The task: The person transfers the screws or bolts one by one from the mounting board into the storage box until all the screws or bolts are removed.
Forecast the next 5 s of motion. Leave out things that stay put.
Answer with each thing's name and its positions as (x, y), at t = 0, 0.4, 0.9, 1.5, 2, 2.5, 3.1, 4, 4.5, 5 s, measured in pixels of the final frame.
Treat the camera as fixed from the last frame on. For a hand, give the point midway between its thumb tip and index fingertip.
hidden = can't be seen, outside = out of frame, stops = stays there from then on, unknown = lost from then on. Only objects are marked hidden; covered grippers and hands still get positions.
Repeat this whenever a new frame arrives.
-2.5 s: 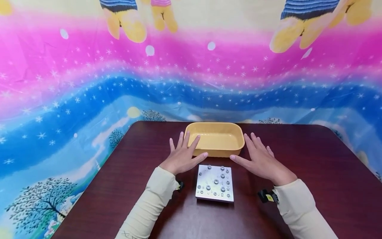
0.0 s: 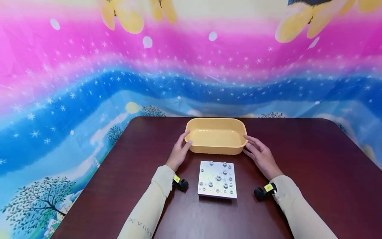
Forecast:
left hand: (192, 135) (193, 138) (193, 142) stops
right hand: (248, 139) (250, 142) (249, 144) (249, 147) (247, 146) (239, 158) (232, 169) stops

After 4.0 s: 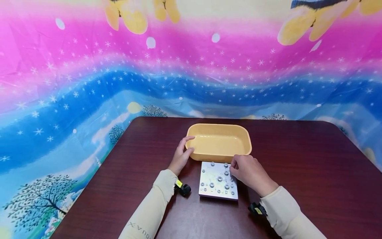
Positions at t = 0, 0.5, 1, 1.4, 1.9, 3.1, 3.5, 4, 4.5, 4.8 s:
small silver bolt: (231, 168) (231, 167) (231, 167) (231, 167) (230, 166) (230, 151) (229, 148) (225, 149) (224, 149) (240, 144)
right hand: (234, 169) (234, 168) (234, 169) (234, 169) (233, 168) (236, 150) (234, 147) (228, 149) (227, 150) (228, 144)

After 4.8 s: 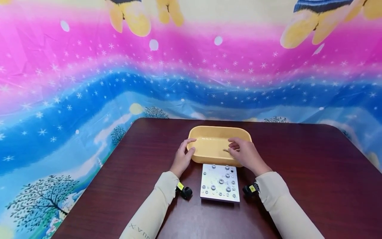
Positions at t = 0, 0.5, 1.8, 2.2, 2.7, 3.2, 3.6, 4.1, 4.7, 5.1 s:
right hand: (230, 146) (236, 142) (239, 183) (238, 184) (237, 185) (239, 183) (236, 185) (236, 185) (238, 183) (238, 182)

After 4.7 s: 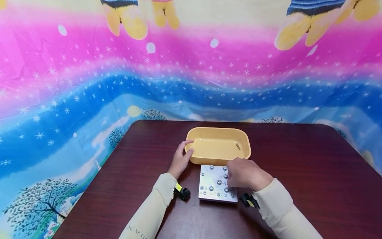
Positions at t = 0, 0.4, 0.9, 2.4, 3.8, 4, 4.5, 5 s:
small silver bolt: (230, 181) (230, 180) (230, 180) (230, 150) (225, 146) stops
right hand: (235, 183) (235, 181) (236, 183) (232, 151) (225, 146) (225, 146) (231, 140) (234, 172)

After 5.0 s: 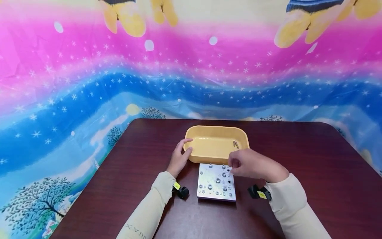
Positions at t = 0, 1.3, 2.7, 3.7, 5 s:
small silver bolt: (230, 194) (230, 194) (230, 193) (226, 190) (224, 145)
right hand: (233, 171) (235, 194) (235, 193) (232, 185) (228, 143)

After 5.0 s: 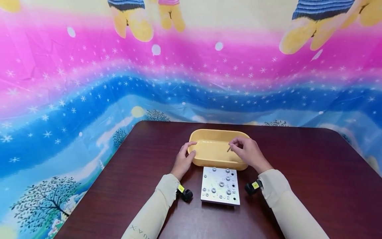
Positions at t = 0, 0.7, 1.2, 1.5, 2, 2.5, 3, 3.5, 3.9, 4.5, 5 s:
right hand: (232, 146) (232, 145) (230, 148) (230, 147) (231, 146) (235, 139) (237, 149) (229, 178) (224, 185) stops

